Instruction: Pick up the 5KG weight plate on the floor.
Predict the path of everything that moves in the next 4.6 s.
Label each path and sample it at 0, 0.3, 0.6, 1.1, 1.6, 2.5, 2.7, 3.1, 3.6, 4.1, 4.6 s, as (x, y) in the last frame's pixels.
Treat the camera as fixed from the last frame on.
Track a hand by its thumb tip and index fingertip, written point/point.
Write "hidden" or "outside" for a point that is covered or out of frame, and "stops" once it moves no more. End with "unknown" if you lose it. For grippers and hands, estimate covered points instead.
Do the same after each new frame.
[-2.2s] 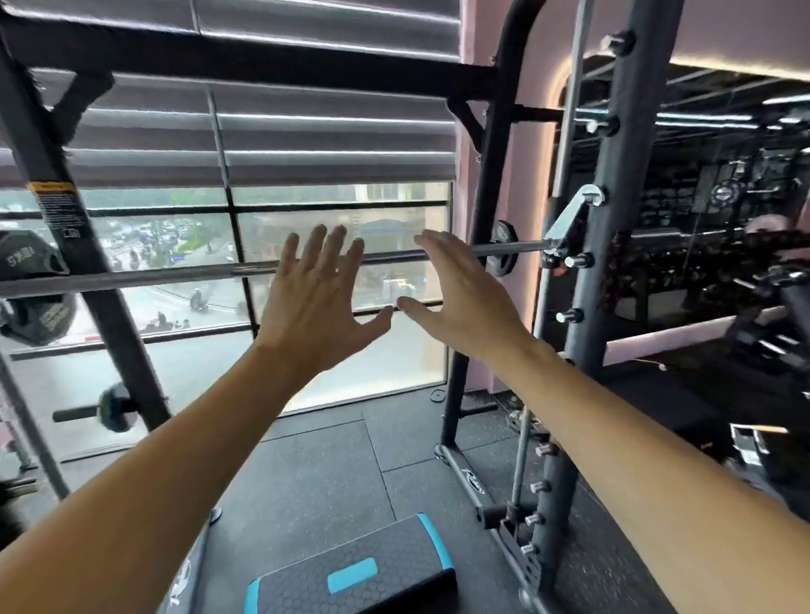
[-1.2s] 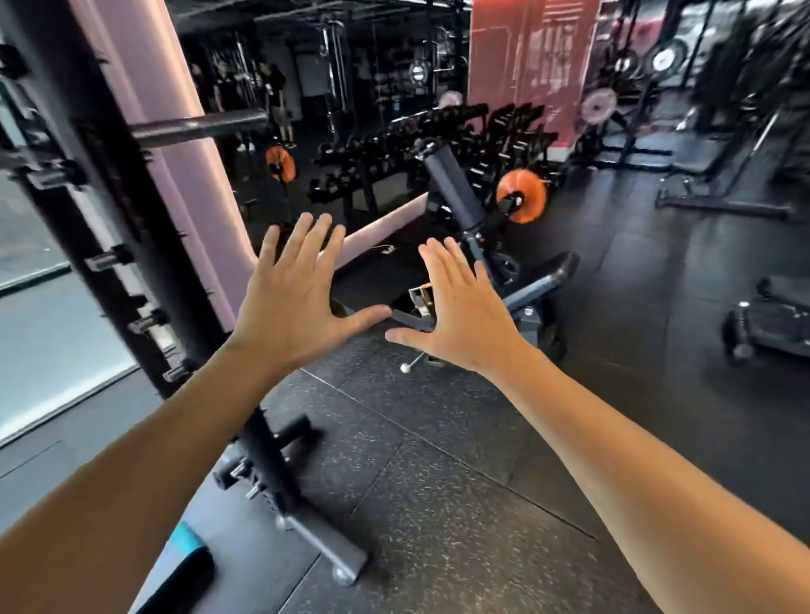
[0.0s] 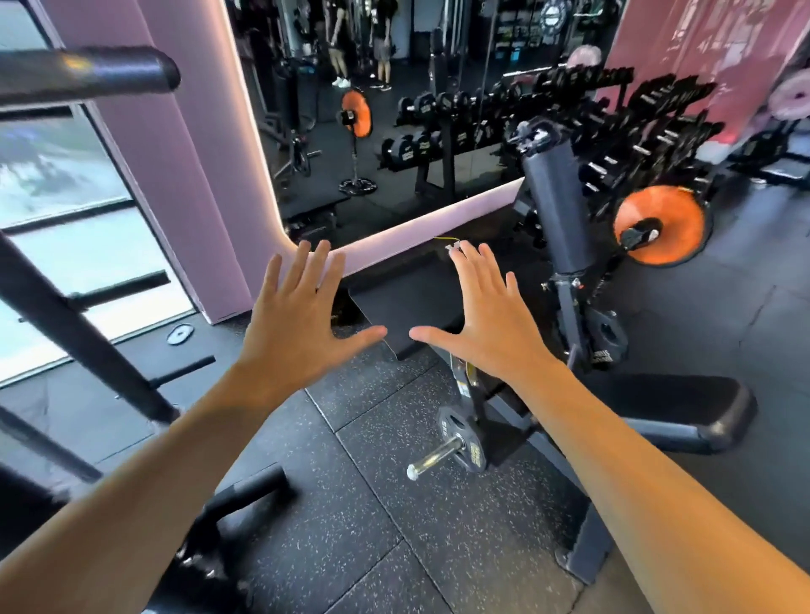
left hand: (384, 325)/(336, 252) (377, 269)/(330, 221) (349, 239)/(306, 207) (310, 211)/(275, 185) (298, 173)/(262, 158) (260, 189)/(229, 189) (251, 206)/(225, 210) (260, 283)/(241, 285) (286, 339)/(269, 346) (293, 353)/(269, 359) (293, 351)/(269, 357)
right hand: (411, 326)/(456, 249) (403, 267)/(430, 214) (362, 235)/(383, 197) (316, 209)/(335, 187) (302, 173)/(310, 159) (266, 184)/(271, 178) (256, 205)/(264, 199) (271, 272)/(276, 266) (289, 331)/(294, 321) (294, 349)/(297, 332) (296, 348)/(299, 335)

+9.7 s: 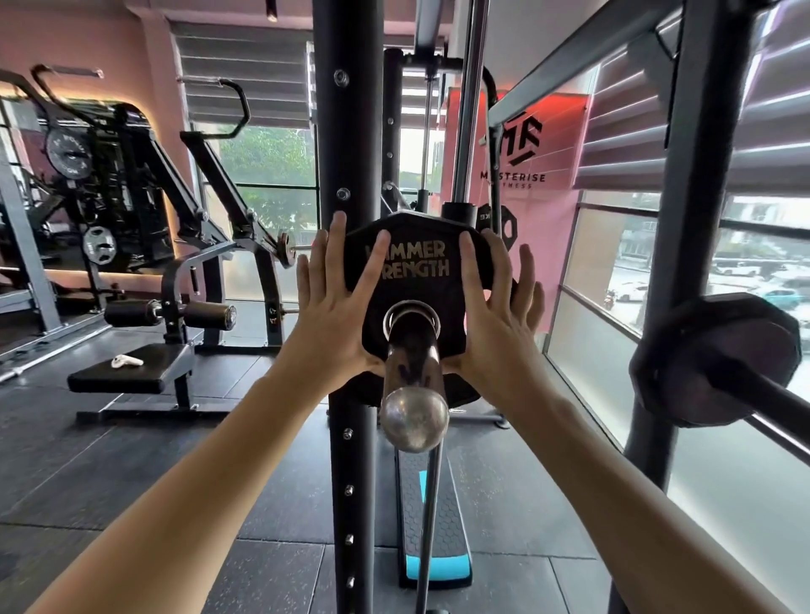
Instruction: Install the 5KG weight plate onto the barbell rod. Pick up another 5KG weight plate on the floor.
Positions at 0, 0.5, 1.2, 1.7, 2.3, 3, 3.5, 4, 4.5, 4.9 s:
black 5KG weight plate: (411, 317) (413, 294) (412, 285) (434, 309) stops
left hand: (407, 364)/(380, 232) (401, 331)/(394, 221) (385, 295)/(379, 224) (573, 205)/(534, 147) outside outside outside outside outside outside
right hand: (424, 361)/(471, 235) (420, 323)/(466, 234) (434, 302)/(449, 218) (613, 229)/(636, 186) outside outside outside outside outside outside

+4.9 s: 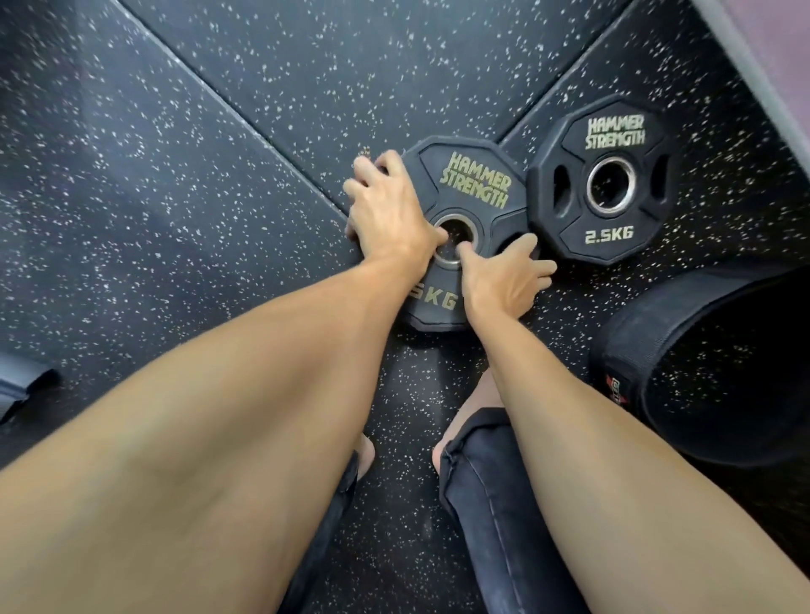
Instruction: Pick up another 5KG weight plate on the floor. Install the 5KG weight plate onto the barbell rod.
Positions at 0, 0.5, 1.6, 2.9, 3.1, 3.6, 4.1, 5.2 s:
black 5KG weight plate: (453, 237) (390, 239) hidden hidden hidden hidden hidden hidden
left hand: (441, 240)/(380, 176) (371, 227)/(200, 114) unknown
right hand: (461, 241)/(508, 251) (403, 229)/(525, 210) unknown

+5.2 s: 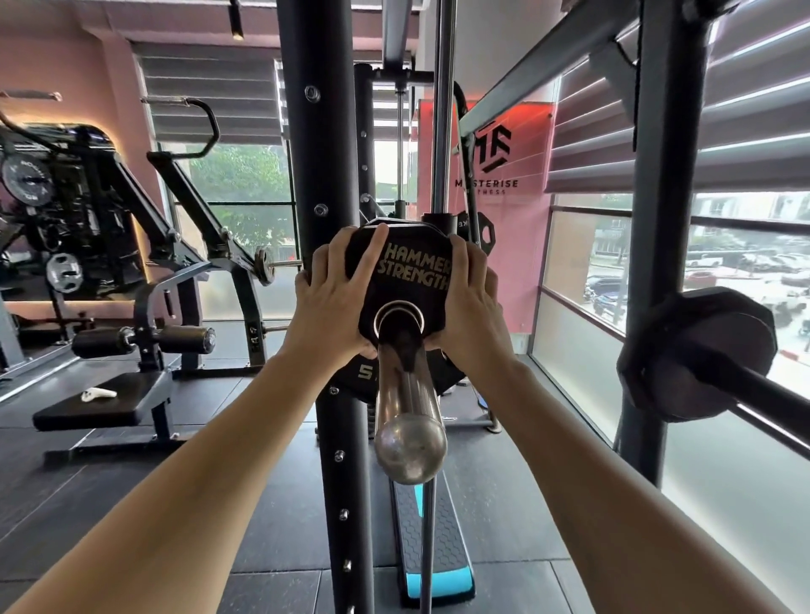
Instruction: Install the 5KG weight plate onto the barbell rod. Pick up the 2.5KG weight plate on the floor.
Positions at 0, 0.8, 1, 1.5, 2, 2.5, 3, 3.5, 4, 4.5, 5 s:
left hand: (385, 357)/(376, 229) (433, 251)/(416, 202) (626, 250)/(578, 189) outside outside outside outside outside outside outside outside
right hand: (422, 345)/(453, 238) (500, 263)/(506, 233) (655, 251)/(645, 235) outside outside outside outside outside outside outside outside

